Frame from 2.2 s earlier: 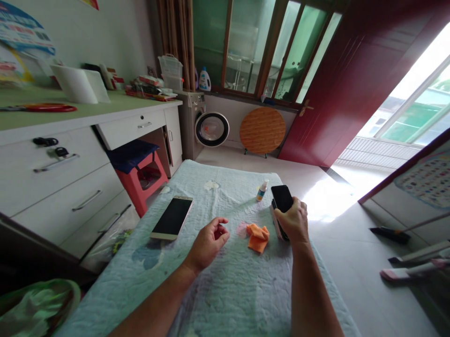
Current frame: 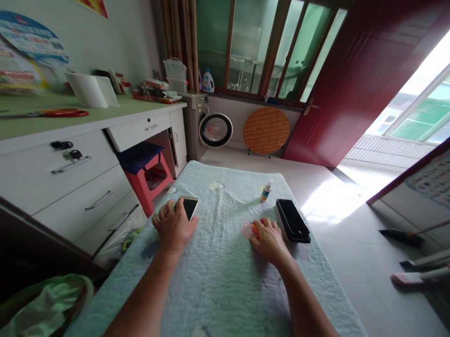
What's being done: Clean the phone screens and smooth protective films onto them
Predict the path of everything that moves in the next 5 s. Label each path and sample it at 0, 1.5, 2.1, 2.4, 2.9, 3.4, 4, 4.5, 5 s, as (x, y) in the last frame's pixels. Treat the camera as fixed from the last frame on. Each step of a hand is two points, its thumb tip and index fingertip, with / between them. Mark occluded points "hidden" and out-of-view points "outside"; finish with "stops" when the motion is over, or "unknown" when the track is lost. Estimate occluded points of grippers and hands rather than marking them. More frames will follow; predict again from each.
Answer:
gold smartphone: (183, 214) (226, 222) (223, 232) (233, 243) stops
orange cleaning cloth: (256, 230) (259, 230) (247, 235) (246, 237) (242, 237) (237, 235) (232, 235) stops
left hand: (192, 214)/(182, 201) (225, 235)/(222, 213) (229, 240)/(222, 219) (235, 242)/(230, 227) (239, 234)/(240, 234) (230, 236)/(232, 231) (225, 234)/(229, 224) (230, 231)/(232, 219) (227, 228)/(227, 217)
right hand: (254, 237)/(254, 231) (257, 230)/(261, 228) (245, 229)/(246, 223) (248, 233)/(248, 223) (243, 233)/(241, 225) (248, 233)/(245, 230) (243, 231)/(244, 230) (240, 234)/(239, 233) (243, 232)/(244, 223)

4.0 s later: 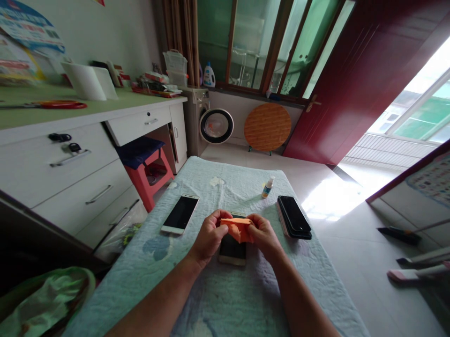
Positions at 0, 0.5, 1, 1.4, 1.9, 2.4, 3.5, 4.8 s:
orange cleaning cloth: (238, 229) (239, 229) (237, 229) (237, 227) (243, 226) (248, 218) (238, 223) (238, 226)
left hand: (227, 229)/(231, 220) (232, 226)/(234, 215) (228, 224)/(229, 212) (227, 228)/(230, 212) (238, 239)/(239, 209) (225, 222)/(226, 209) (231, 270)/(231, 217) (231, 269)/(229, 219)
right hand: (245, 226)/(245, 226) (241, 230)/(241, 228) (245, 227)/(246, 219) (247, 228)/(240, 228) (244, 224)/(237, 221) (251, 216)/(247, 216) (242, 227)/(232, 228) (242, 226)/(235, 230)

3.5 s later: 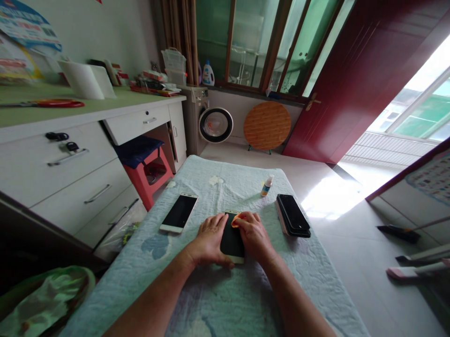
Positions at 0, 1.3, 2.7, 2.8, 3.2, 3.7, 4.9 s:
orange cleaning cloth: (237, 222) (237, 224) (238, 222) (240, 220) (234, 227) (233, 226) (226, 210)
right hand: (241, 226)/(231, 226) (241, 225)/(234, 229) (239, 225)/(235, 228) (241, 221)/(239, 225) (234, 227)/(233, 235) (234, 226)/(232, 232) (225, 209)/(225, 215)

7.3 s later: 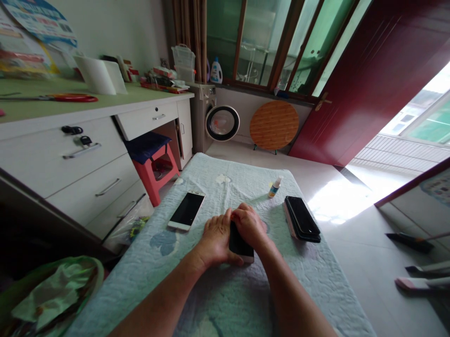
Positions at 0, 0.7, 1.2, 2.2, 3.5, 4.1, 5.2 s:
orange cleaning cloth: hidden hidden (242, 215) hidden (248, 222) (256, 236) (264, 253)
left hand: (243, 265)/(234, 211) (242, 267)/(234, 216) (242, 267)/(236, 222) (242, 266)/(235, 222) (242, 265)/(236, 218) stops
right hand: (234, 215)/(232, 222) (235, 236)/(232, 242) (242, 214)/(240, 218) (235, 234)/(234, 237) (248, 222)/(247, 225) (251, 228)/(251, 232) (256, 246)/(255, 248)

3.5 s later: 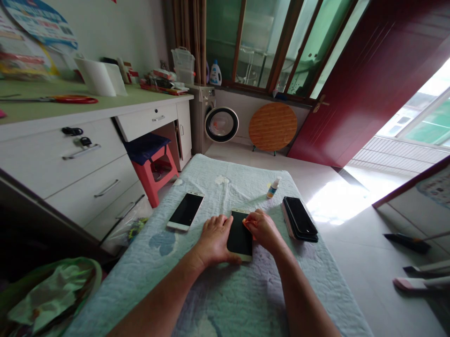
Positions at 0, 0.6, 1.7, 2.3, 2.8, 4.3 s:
orange cleaning cloth: (247, 223) (254, 236) (262, 253) (257, 225) (251, 222) (259, 235)
right hand: (247, 223)/(246, 225) (249, 229)/(250, 232) (254, 246)/(254, 248) (258, 213)/(256, 214) (251, 218)/(249, 222) (256, 227)/(252, 228)

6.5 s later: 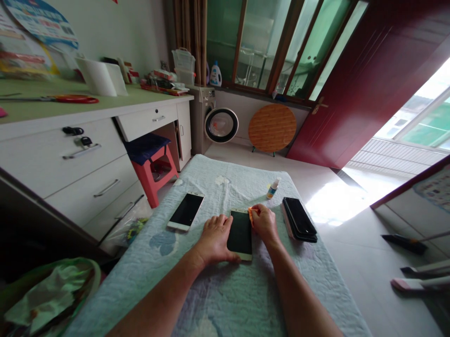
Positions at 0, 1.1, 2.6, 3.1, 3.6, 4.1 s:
orange cleaning cloth: (251, 215) (227, 211) (252, 211) (238, 216) (241, 218) (245, 219)
left hand: (239, 263)/(234, 220) (241, 262)/(229, 217) (243, 260)/(237, 220) (246, 258)/(235, 215) (242, 262)/(237, 209) (240, 262)/(239, 211)
right hand: (254, 211)/(250, 211) (228, 211)/(224, 215) (254, 211)/(250, 214) (241, 217)/(234, 220) (239, 246)/(231, 253) (246, 221)/(241, 226)

